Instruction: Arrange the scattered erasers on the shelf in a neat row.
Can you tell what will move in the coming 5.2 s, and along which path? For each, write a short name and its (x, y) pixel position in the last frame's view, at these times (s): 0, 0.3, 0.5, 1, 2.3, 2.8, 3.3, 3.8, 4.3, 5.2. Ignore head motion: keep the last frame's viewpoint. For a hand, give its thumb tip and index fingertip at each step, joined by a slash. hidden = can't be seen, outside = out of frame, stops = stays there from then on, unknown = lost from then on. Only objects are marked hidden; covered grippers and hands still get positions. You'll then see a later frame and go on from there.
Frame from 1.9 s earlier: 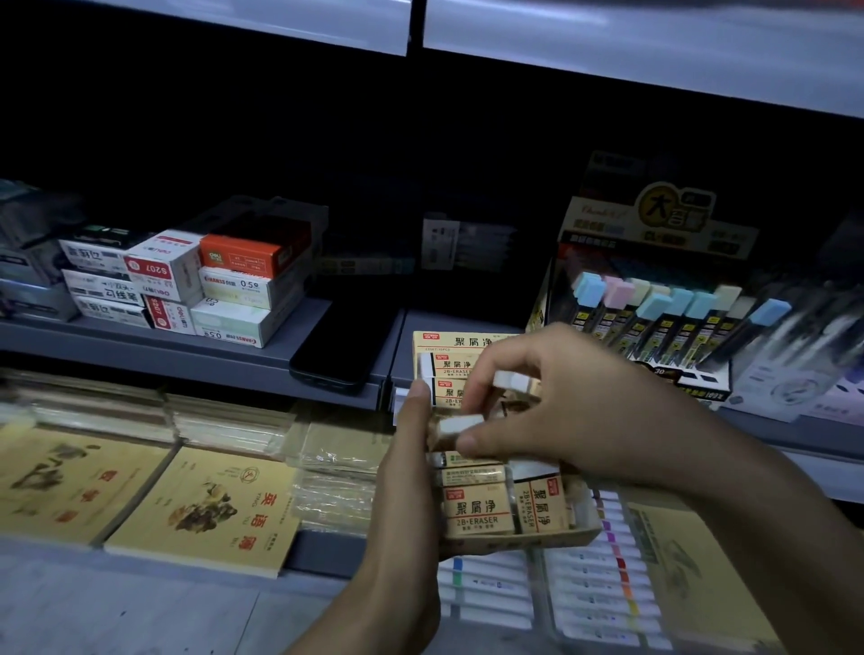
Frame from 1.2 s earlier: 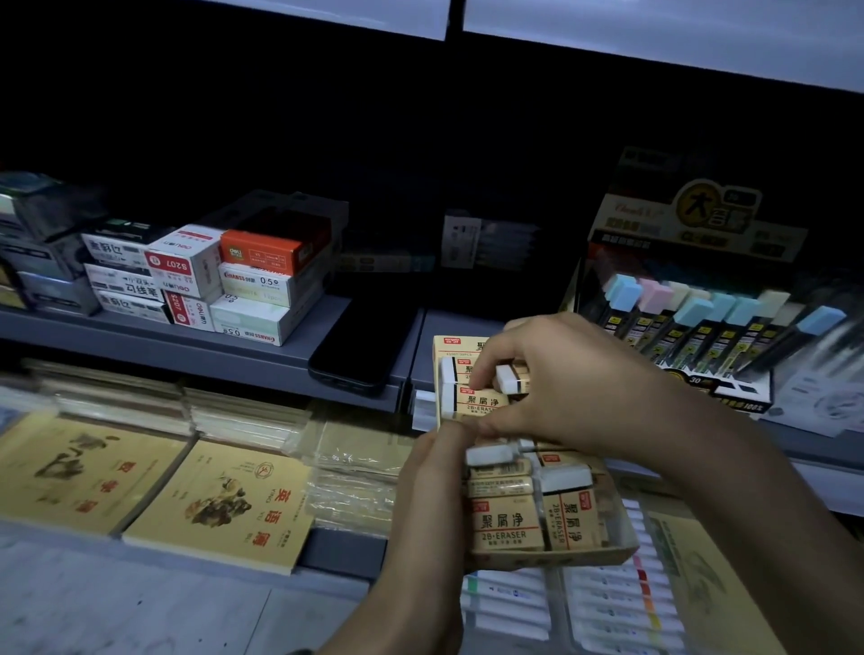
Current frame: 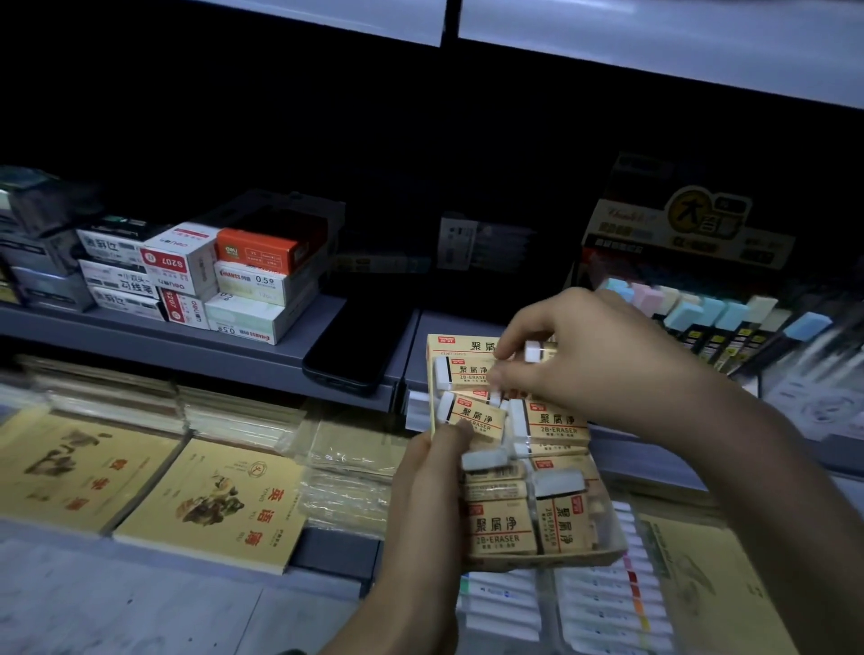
cardboard box of erasers: (517, 459) (515, 459) (514, 458) (514, 456) (506, 447) stops
white eraser in tan sleeve: (539, 352) (502, 361) (512, 343) (542, 321) (539, 316) (524, 318) (515, 341) (545, 313) (564, 313) (540, 343)
white eraser in tan sleeve: (486, 463) (487, 464) (488, 459) (489, 464) (485, 452) (489, 447) (485, 443) (484, 450) (483, 446) (478, 454)
white eraser in tan sleeve: (474, 415) (467, 413) (464, 412) (464, 412) (456, 404) stops
white eraser in tan sleeve: (466, 371) (460, 373) (455, 360) (494, 348) (481, 345) (478, 353) (461, 364) stops
white eraser in tan sleeve: (549, 421) (535, 428) (524, 431) (523, 433) (515, 421) (520, 421) (518, 417) (516, 423) (515, 419) (512, 427)
right hand: (476, 369)/(495, 359) (454, 391)/(468, 352) (463, 357)/(481, 358) (498, 315)/(508, 340) (499, 322)/(504, 353) (487, 320)/(503, 350) (468, 371)/(478, 364) (504, 328)/(514, 356) (494, 319)/(514, 359) (502, 399)/(525, 365)

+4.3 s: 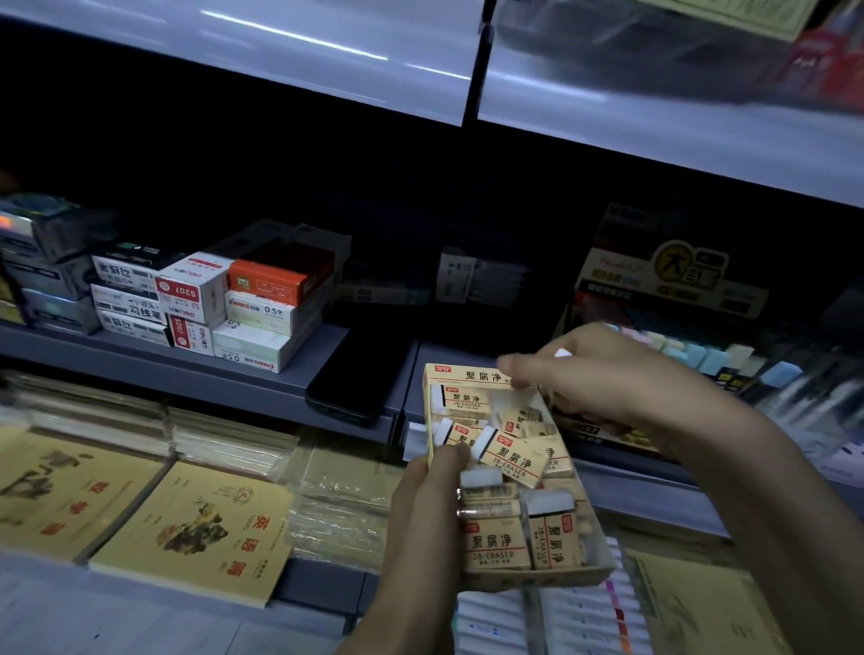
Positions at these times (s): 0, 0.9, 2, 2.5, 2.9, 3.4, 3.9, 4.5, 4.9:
white eraser in tan sleeve: (562, 355) (537, 381) (564, 366) (560, 367) (557, 368) (553, 369) (548, 377) hidden hidden
white eraser in tan sleeve: (459, 435) (458, 438) (455, 438) (479, 447) stops
white eraser in tan sleeve: (513, 455) (510, 462) (500, 457) (537, 450) (542, 450) (561, 435) (561, 446) hidden hidden
right hand: (496, 359)/(513, 397) (500, 435)/(522, 401) (515, 386)/(531, 398) (490, 428)/(530, 415) (488, 424)/(528, 416) (529, 388)/(539, 396) (521, 393)/(554, 400) (523, 429)/(529, 399) (511, 423)/(546, 406)

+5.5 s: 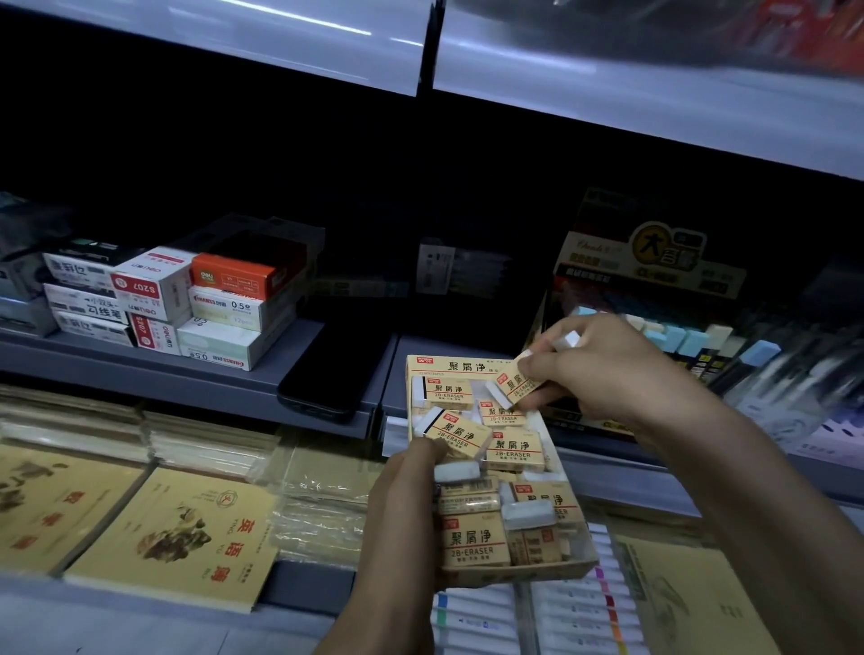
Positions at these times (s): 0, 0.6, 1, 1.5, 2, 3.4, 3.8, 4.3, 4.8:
white eraser in tan sleeve: (570, 340) (543, 374) (555, 396) (535, 394) (496, 404) hidden (504, 423) hidden hidden
white eraser in tan sleeve: (458, 474) (454, 470) (453, 467) (446, 486) (445, 487) (431, 485) (432, 485) (434, 486) (440, 488)
white eraser in tan sleeve: (455, 434) (454, 431) (458, 431) (456, 447) (453, 451) hidden (445, 453) (437, 448) (473, 384)
white eraser in tan sleeve: (443, 390) (443, 389) (452, 392) (455, 406) (448, 411) (441, 401) stops
white eraser in tan sleeve: (514, 382) (498, 397) (500, 401) (509, 419) hidden hidden hidden hidden hidden
white eraser in tan sleeve: (513, 448) (511, 446) (514, 450) (512, 469) (506, 471) (461, 440) (513, 474) (486, 412) (520, 385)
left hand: (448, 434)/(474, 463) (449, 435)/(473, 462) (458, 434)/(500, 468) (453, 452)/(492, 479) (445, 454)/(481, 484) (403, 432)/(479, 465) (403, 439)/(472, 472) (396, 443)/(465, 466) (397, 446)/(470, 468)
right hand: (524, 363)/(527, 365) (498, 376)/(525, 371) (505, 397)/(526, 413) (519, 408)/(518, 365) (500, 395)/(488, 389) (442, 457)/(453, 425) (488, 448)/(497, 411) (437, 441)/(479, 426) (464, 415)/(500, 406)

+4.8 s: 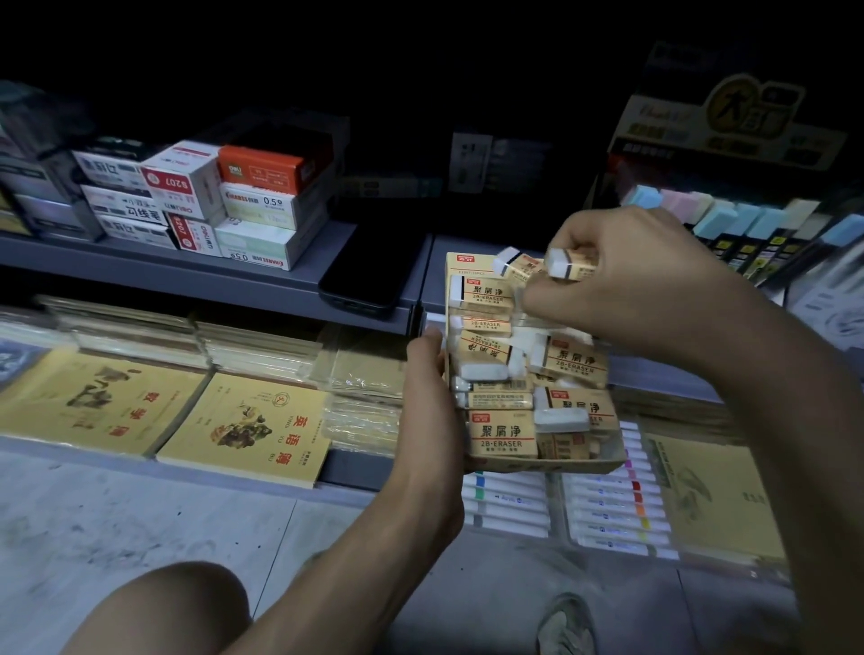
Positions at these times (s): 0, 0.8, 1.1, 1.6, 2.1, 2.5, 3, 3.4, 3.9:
white eraser in tan sleeve: (520, 266) (511, 321) (505, 319) (477, 315) (512, 303) (528, 244) (505, 270) hidden hidden
white eraser in tan sleeve: (571, 265) (548, 300) (531, 300) (498, 305) (555, 277) (586, 244) (531, 294) (505, 310) (506, 319)
right hand: (511, 296)/(547, 290) (518, 307)/(525, 299) (532, 291)/(522, 281) (498, 301)/(513, 286) (505, 304)/(554, 312) (542, 245)/(532, 242) (489, 333)/(513, 312) (492, 354)/(512, 327) (490, 347)/(511, 316)

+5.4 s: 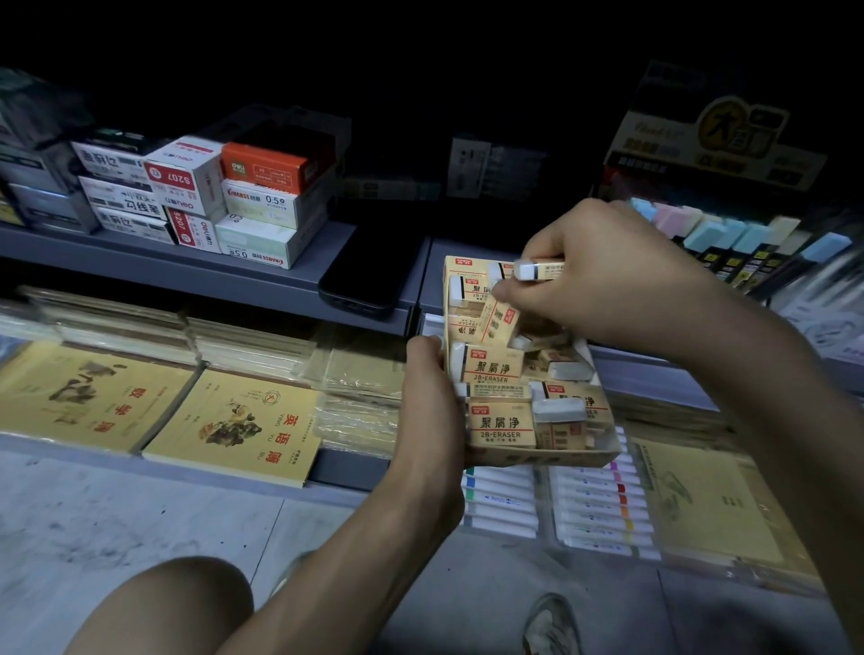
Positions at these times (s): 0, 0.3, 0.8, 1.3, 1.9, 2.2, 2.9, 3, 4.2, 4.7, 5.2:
white eraser in tan sleeve: (499, 319) (488, 308) (479, 327) (476, 325) (476, 333) (478, 332) (481, 332) (481, 333) (474, 318) (479, 318) (484, 318)
white eraser in tan sleeve: (539, 271) (544, 259) (546, 297) (538, 311) (526, 283) (483, 298) (544, 307) (542, 311) (515, 316) (503, 322) (527, 319)
left hand: (441, 337)/(509, 361) (442, 337)/(502, 364) (442, 337)/(511, 358) (459, 331)/(513, 358) (454, 330)/(515, 356) (449, 327)/(518, 357) (452, 333)/(509, 361) (454, 335)/(509, 363) (450, 328)/(518, 357) stops
right hand: (493, 285)/(533, 312) (494, 269)/(520, 302) (500, 304)/(521, 322) (482, 335)/(525, 333) (488, 303)/(526, 307) (430, 322)/(470, 306) (519, 336)/(521, 310) (516, 332)/(521, 303) (476, 336)/(481, 307) (474, 335)/(467, 299) (497, 342)/(500, 289)

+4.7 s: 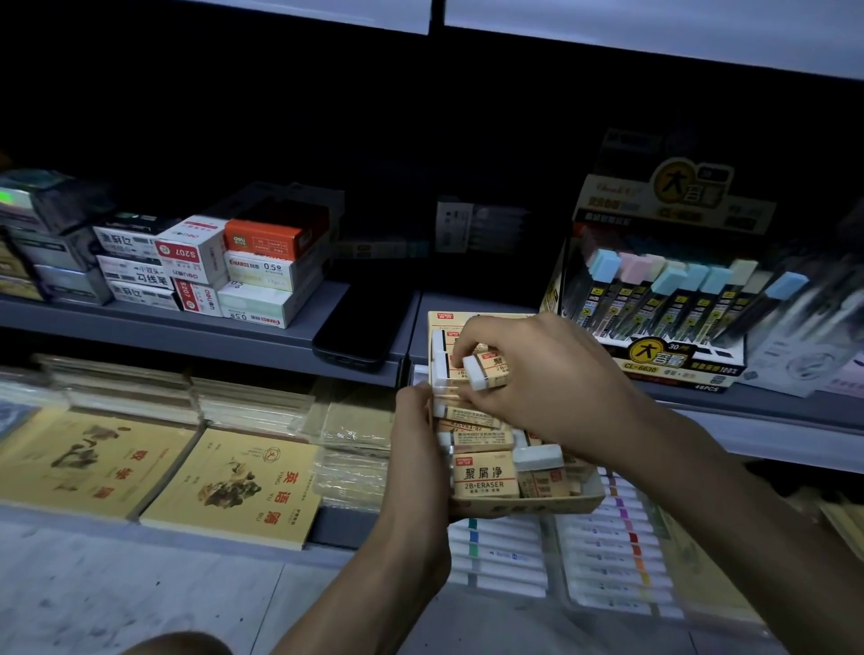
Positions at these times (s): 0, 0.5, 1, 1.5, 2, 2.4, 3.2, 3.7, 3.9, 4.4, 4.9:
white eraser in tan sleeve: (486, 370) (509, 365) (517, 362) (546, 341) (534, 350) (559, 344) (558, 358) (561, 331) (545, 325) (563, 336) (548, 332)
white eraser in tan sleeve: hidden hidden hidden (529, 397) (530, 397) (529, 397) (534, 396) (535, 356) (526, 380) (516, 383) (511, 367)
right hand: (459, 384)/(451, 350) (482, 389)/(483, 338) (475, 383)/(501, 381) (517, 357)/(529, 343) (532, 367)/(538, 347) (564, 375)/(527, 347) (523, 418)/(506, 393) (521, 382)/(522, 352) (503, 361)/(519, 361) (508, 370)/(548, 385) (510, 345)/(556, 383)

